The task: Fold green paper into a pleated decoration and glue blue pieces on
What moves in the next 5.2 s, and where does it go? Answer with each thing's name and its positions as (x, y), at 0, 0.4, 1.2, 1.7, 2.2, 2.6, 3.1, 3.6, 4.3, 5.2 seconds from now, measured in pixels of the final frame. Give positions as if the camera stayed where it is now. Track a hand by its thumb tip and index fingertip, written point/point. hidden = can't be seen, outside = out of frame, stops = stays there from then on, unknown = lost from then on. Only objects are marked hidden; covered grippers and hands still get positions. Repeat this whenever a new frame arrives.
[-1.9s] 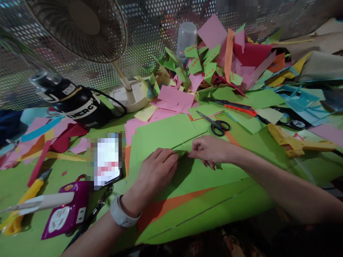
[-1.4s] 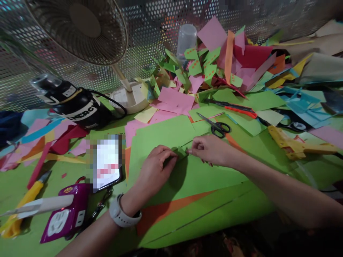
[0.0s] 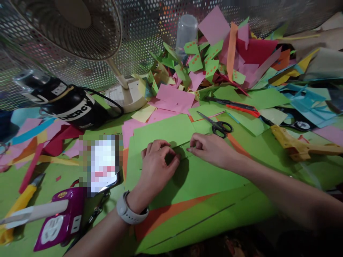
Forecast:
left hand: (176, 155)/(174, 158) (175, 155)/(174, 157) (176, 155)/(174, 157) (175, 155)/(176, 152) (187, 174)/(183, 157) (188, 174)/(183, 156) (174, 179)/(171, 163) (184, 159)/(175, 173) (176, 154)/(169, 147) (168, 151)/(173, 141)
right hand: (190, 149)/(192, 149) (188, 148)/(192, 149) (186, 150)/(190, 151) (187, 153)/(189, 151) (186, 153)/(189, 150) (187, 158)/(189, 151) (188, 158)/(189, 151) (189, 158)/(188, 151) (190, 144)/(192, 145) (185, 160)/(178, 155)

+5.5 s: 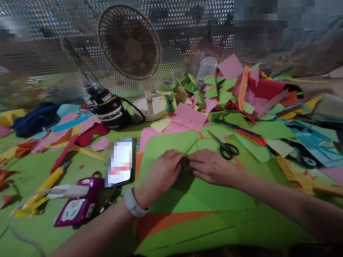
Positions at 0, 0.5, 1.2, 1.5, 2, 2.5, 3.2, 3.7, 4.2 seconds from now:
left hand: (180, 163)/(186, 158) (194, 186)/(189, 161) (199, 188)/(190, 161) (206, 195)/(192, 165) (201, 202)/(194, 166) stops
right hand: (192, 172)/(187, 166) (197, 162)/(192, 158) (197, 158)/(192, 158) (200, 156)/(194, 157) (193, 159)/(192, 159) (194, 155)/(195, 157) (196, 153)/(195, 155) (195, 153)/(194, 153) (196, 153)/(194, 152)

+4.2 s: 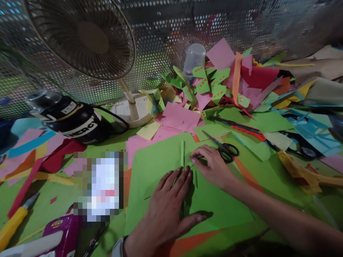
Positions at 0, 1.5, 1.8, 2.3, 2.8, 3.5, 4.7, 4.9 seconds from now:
folded green paper: (186, 167) (184, 167) (185, 169) (185, 169) (185, 171) (188, 165) (183, 174) (184, 181)
left hand: (204, 220)/(193, 174) (188, 167)/(181, 169) (188, 167)/(180, 178) (193, 166)/(181, 178) (188, 169)/(177, 180) (175, 164)/(178, 169) (171, 180)/(176, 178) (168, 185)/(175, 183)
right hand: (193, 159)/(191, 159) (195, 161)/(188, 157) (194, 161)/(188, 157) (194, 162)/(188, 157) (195, 162)/(188, 157) (200, 172)/(189, 174) (196, 166)/(198, 169) (194, 176)/(194, 176)

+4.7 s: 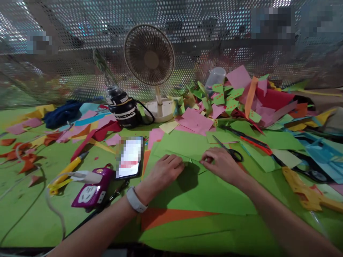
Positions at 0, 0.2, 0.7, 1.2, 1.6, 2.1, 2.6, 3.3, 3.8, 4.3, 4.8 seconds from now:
right hand: (201, 161)/(203, 163) (198, 166)/(198, 167) (194, 165)/(196, 167) (191, 165)/(194, 166) (191, 166)/(194, 166) (194, 163)/(194, 166) (190, 167)/(195, 166) stops

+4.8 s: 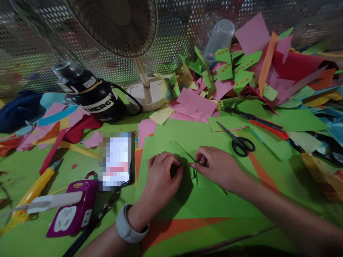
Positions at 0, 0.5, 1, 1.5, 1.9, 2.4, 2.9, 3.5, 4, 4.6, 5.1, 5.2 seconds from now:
folded green paper: (187, 167) (187, 168) (186, 167) (188, 166) (188, 167) (188, 162) (193, 160) (192, 171) (198, 168) (193, 159) (191, 158) (191, 156)
left hand: (180, 167)/(179, 170) (178, 166)/(179, 164) (177, 167)/(180, 165) (182, 166)/(182, 165) (178, 167)/(181, 165) (176, 163)/(172, 154) (197, 152)/(188, 160) (196, 159)/(194, 144) (191, 180)/(194, 158) (203, 181)/(193, 149) (196, 180)/(193, 152) (194, 178)/(192, 152)
right hand: (191, 164)/(199, 163) (192, 163)/(198, 162) (188, 165)/(197, 161) (193, 165)/(197, 162) (192, 165)/(197, 163) (198, 161)/(198, 162) (204, 154)/(204, 157) (198, 164)/(209, 158) (212, 181)/(221, 173) (199, 171)/(205, 175) (205, 180)/(195, 165) (205, 186)/(197, 169)

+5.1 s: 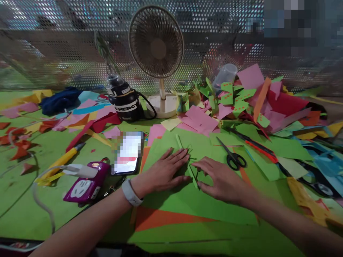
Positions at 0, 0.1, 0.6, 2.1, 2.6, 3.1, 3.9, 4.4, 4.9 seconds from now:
folded green paper: (189, 162) (189, 160) (188, 159) stops
left hand: (190, 181)/(192, 157) (189, 179)/(191, 158) (187, 176)/(191, 157) (191, 180)/(188, 155) (186, 187)/(188, 161) stops
right hand: (198, 183)/(192, 168) (197, 188)/(192, 172) (200, 184)/(190, 184) (194, 168)/(186, 169) (192, 171)/(189, 172) (189, 167)/(192, 169) stops

